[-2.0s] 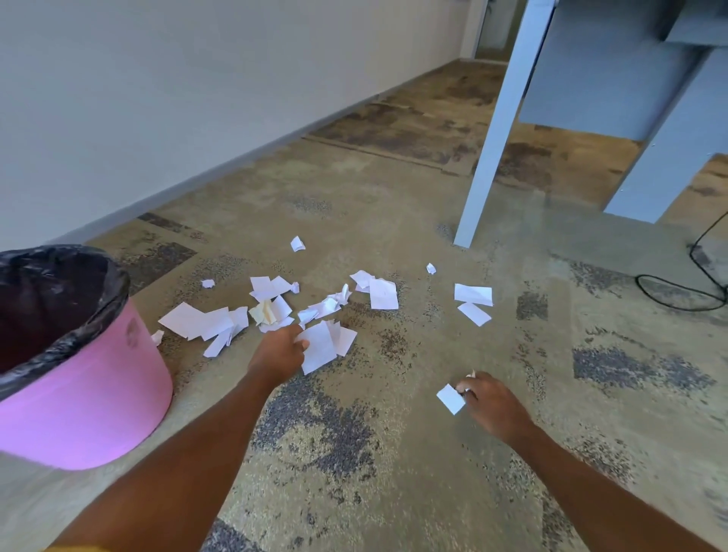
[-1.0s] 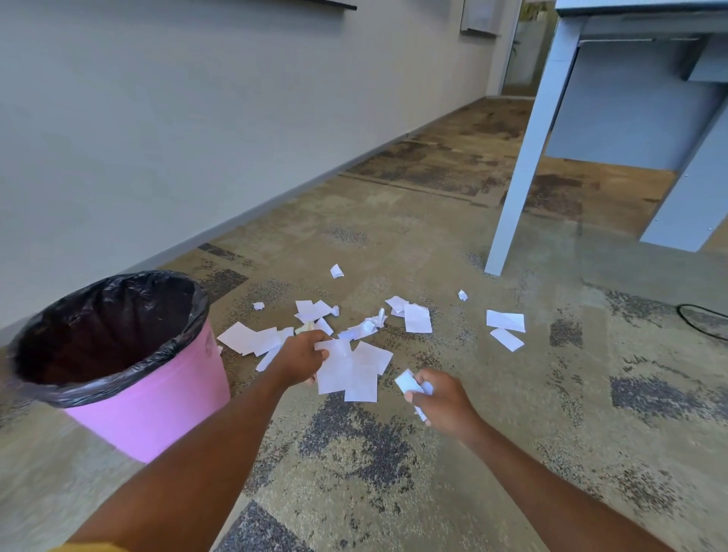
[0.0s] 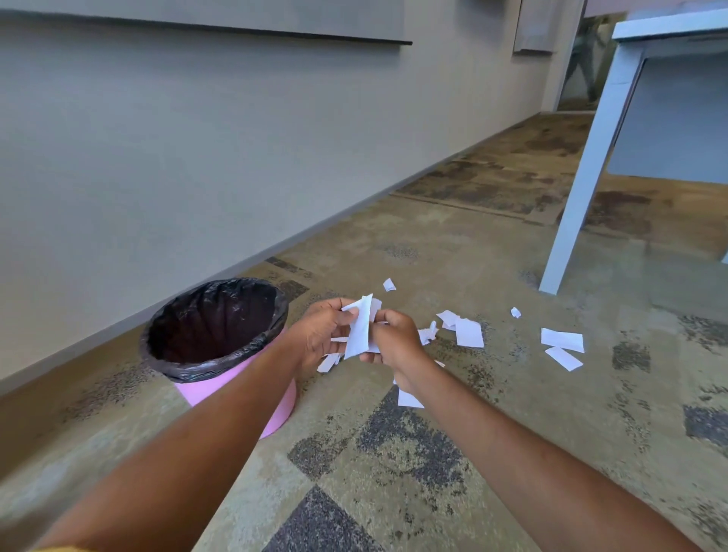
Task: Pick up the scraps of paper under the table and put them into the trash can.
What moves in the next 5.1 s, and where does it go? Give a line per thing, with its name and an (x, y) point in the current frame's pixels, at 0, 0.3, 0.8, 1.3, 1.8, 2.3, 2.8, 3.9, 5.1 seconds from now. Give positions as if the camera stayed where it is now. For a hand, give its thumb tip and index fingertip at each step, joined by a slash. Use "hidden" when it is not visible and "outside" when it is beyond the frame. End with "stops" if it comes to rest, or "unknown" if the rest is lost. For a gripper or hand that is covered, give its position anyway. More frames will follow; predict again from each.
small white paper scraps: (374, 310) (339, 307) (282, 291) hidden hidden hidden hidden hidden hidden
white paper sheet: (359, 326) (322, 306) (266, 289) (237, 336) hidden hidden hidden hidden hidden
overlapping white paper sheets: (409, 397) (409, 397) (409, 397) (409, 397) (409, 397) (409, 397) (409, 397) (434, 280) (272, 282)
left hand: (355, 315)/(365, 312) (322, 304)/(327, 297) (265, 291)/(261, 279) (217, 315)/(203, 304) (287, 274)/(291, 270) (368, 331)/(372, 327) (408, 378)/(397, 366) (400, 365)/(396, 360) (308, 287)/(299, 289)
right hand: (364, 327)/(358, 324) (329, 315)/(326, 299) (255, 327)/(281, 272) (274, 334)/(292, 298) (364, 367)/(360, 350) (435, 401)/(425, 387) (415, 404)/(426, 391) (426, 377)/(429, 357) (314, 311)/(304, 292)

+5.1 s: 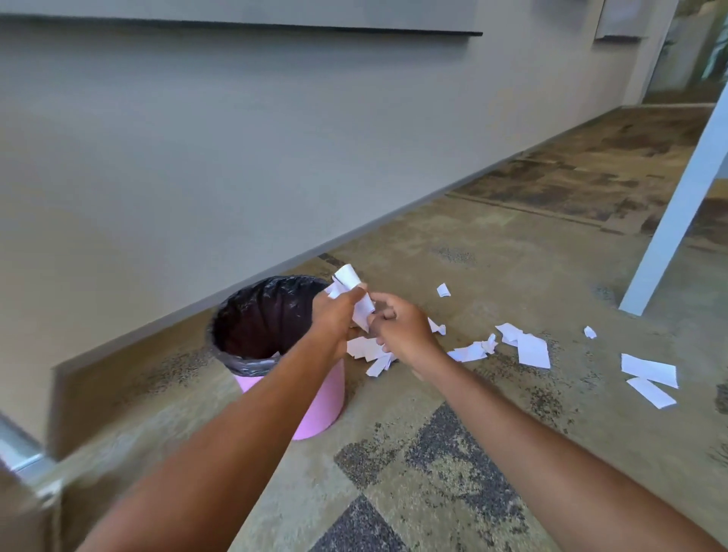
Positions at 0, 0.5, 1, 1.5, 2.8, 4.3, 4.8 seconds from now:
overlapping white paper sheets: (351, 294) (304, 324) hidden hidden hidden hidden hidden
bunch of white paper scraps: (379, 360) (379, 360) (379, 360) (379, 360) (379, 360) (398, 379) (427, 386)
cream and white paper scraps: (423, 348) (423, 348) (423, 348) (423, 348) (423, 348) (416, 364) (451, 386)
left hand: (368, 290)/(358, 291) (291, 278)/(277, 300) (322, 277)/(293, 268) (341, 280)/(324, 292) (405, 361)/(379, 341) (407, 367)/(401, 374) (431, 373)/(423, 374)
right hand: (374, 317)/(365, 297) (370, 339)/(368, 325) (448, 386)/(448, 388) (464, 438)/(464, 420) (464, 427)/(473, 430) (433, 387)/(420, 370) (444, 400)/(439, 381)

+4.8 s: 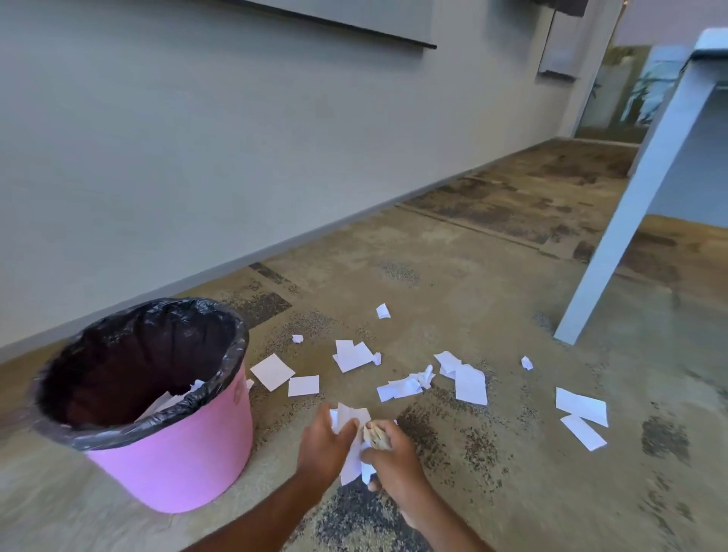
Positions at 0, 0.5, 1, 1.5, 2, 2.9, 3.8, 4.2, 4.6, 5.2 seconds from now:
bunch of white paper scraps: (350, 435) (304, 370) (182, 349) (140, 404) hidden hidden hidden hidden hidden hidden
cream and white paper scraps: (375, 439) (344, 369) (216, 334) (149, 387) hidden hidden hidden hidden hidden hidden
small white paper rectangle: (304, 386) (304, 386) (304, 386) (304, 386) (304, 386) (304, 386) (314, 379) (316, 379) (316, 380) (334, 386)
crumpled white paper strips: (405, 387) (405, 387) (405, 387) (405, 387) (405, 387) (405, 387) (401, 384) (397, 386) (394, 386) (380, 400)
left hand: (353, 422)/(345, 424) (316, 363)/(307, 353) (188, 323)/(180, 332) (114, 331)/(129, 347) (213, 293)/(228, 305) (390, 438)/(369, 398) (315, 396)/(314, 386) (311, 391)/(311, 379) (308, 395)/(313, 375) (326, 394)/(329, 378)
right hand: (366, 458)/(362, 434) (321, 376)/(332, 357) (183, 333)/(191, 323) (168, 315)/(187, 329) (295, 347)/(288, 348) (406, 439)/(409, 425) (402, 397)/(400, 388) (392, 396)/(402, 382) (388, 395)/(397, 381) (395, 405)/(393, 395)

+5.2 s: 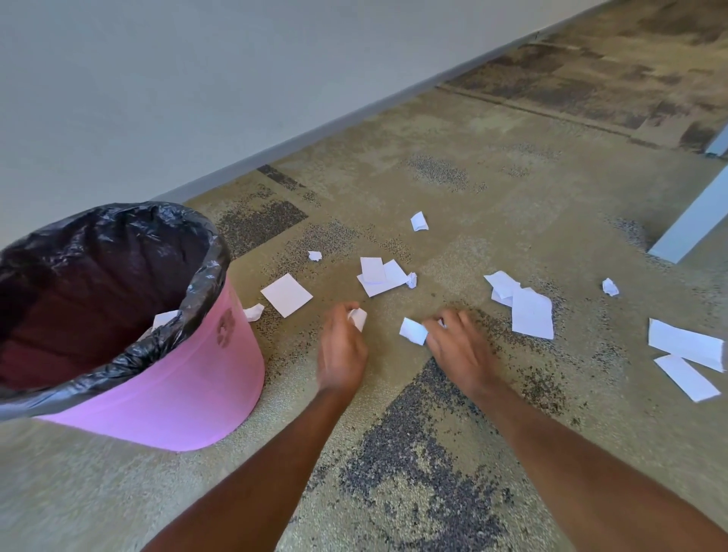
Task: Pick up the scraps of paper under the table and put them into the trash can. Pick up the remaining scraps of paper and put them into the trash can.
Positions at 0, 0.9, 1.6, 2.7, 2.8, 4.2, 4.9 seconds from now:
small white paper rectangle: (357, 319) (356, 301) (39, 165) hidden hidden hidden hidden
crumpled white paper strips: (415, 331) (392, 358) (41, 160) hidden hidden hidden hidden
white paper sheet with crumpled scraps: (526, 308) (526, 308) (526, 308) (526, 308) (526, 308) (523, 308) (516, 343)
left hand: (348, 325)/(352, 306) (364, 325)/(386, 301) (10, 218)/(21, 158) (224, 123)/(273, 189) (327, 150)/(354, 211) (552, 312)/(532, 291) (543, 337)/(529, 335)
right hand: (434, 337)/(432, 325) (388, 312)/(379, 318) (46, 188)/(36, 191) (364, 308)/(342, 277) (422, 322)/(403, 295) (561, 363)/(570, 335) (564, 362)/(569, 349)

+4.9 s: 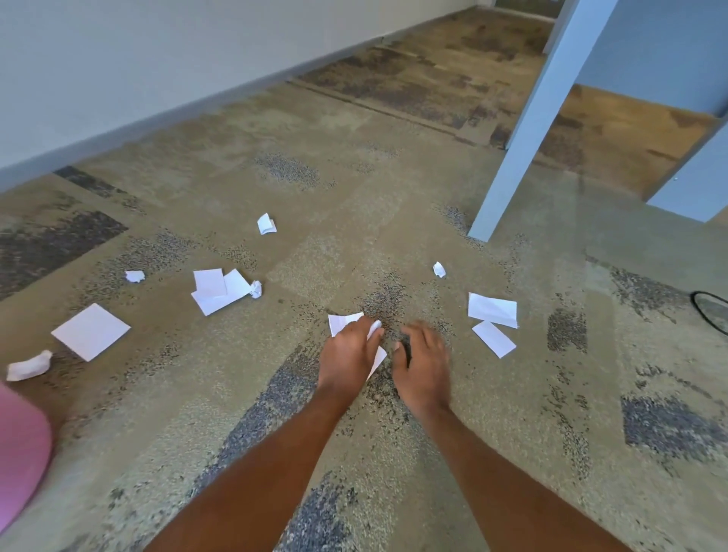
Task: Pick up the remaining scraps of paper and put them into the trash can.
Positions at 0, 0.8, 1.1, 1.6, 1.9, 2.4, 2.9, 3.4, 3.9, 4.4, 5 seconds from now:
white paper sheet with crumpled scraps: (362, 337) (188, 382) (157, 333) outside outside hidden hidden hidden hidden hidden hidden
pair of white paper strips: (493, 320) (493, 320) (493, 320) (493, 320) (493, 320) (493, 320) (493, 320) (487, 317) (475, 313) (473, 314) (464, 319)
tiny crumpled paper scrap: (439, 270) (439, 270) (439, 270) (439, 270) (439, 270) (439, 270) (439, 270) (439, 270) (439, 270) (439, 270) (413, 307)
left hand: (379, 327)/(370, 327) (167, 348)/(176, 374) (118, 287)/(136, 326) outside outside outside (291, 219)/(297, 242) (415, 279)/(405, 297) (442, 290)/(431, 284) (450, 283)/(439, 247) (422, 297)/(430, 288)
right hand: (402, 347)/(405, 333) (290, 376)/(284, 387) (171, 350)/(151, 352) outside outside (109, 137)/(183, 154) (425, 251)/(433, 257) (470, 318)/(483, 289) (475, 323)/(484, 301) (479, 324)/(486, 293) (470, 323)/(479, 310)

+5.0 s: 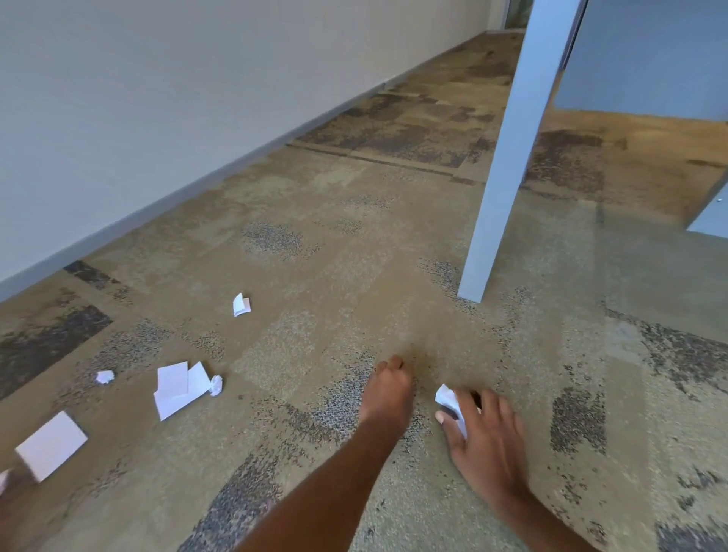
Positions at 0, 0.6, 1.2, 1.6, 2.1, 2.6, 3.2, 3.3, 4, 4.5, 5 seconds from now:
pair of white paper strips: (450, 403) (447, 421) (261, 416) outside outside outside stops
tiny crumpled paper scrap: (381, 399) (330, 475) (184, 524) hidden hidden hidden hidden hidden hidden hidden hidden
overlapping paper squares with small wad: (182, 388) (182, 388) (182, 388) (182, 388) (182, 388) (182, 388) (182, 388) (182, 388) (188, 378) (212, 378) (210, 374)
left hand: (395, 384)/(405, 371) (326, 477)/(336, 466) (158, 519)/(173, 506) outside outside outside outside/(19, 485) (48, 471)/(64, 465) (221, 404)/(199, 365) (191, 393)/(191, 377) (189, 402)/(182, 378)
right hand: (447, 418)/(460, 399) (493, 497)/(471, 450) (241, 491)/(211, 469) outside outside outside (117, 432)/(100, 427) (156, 439)/(140, 436) (200, 475)/(197, 447) (215, 418)/(205, 408) (222, 329)/(227, 311)

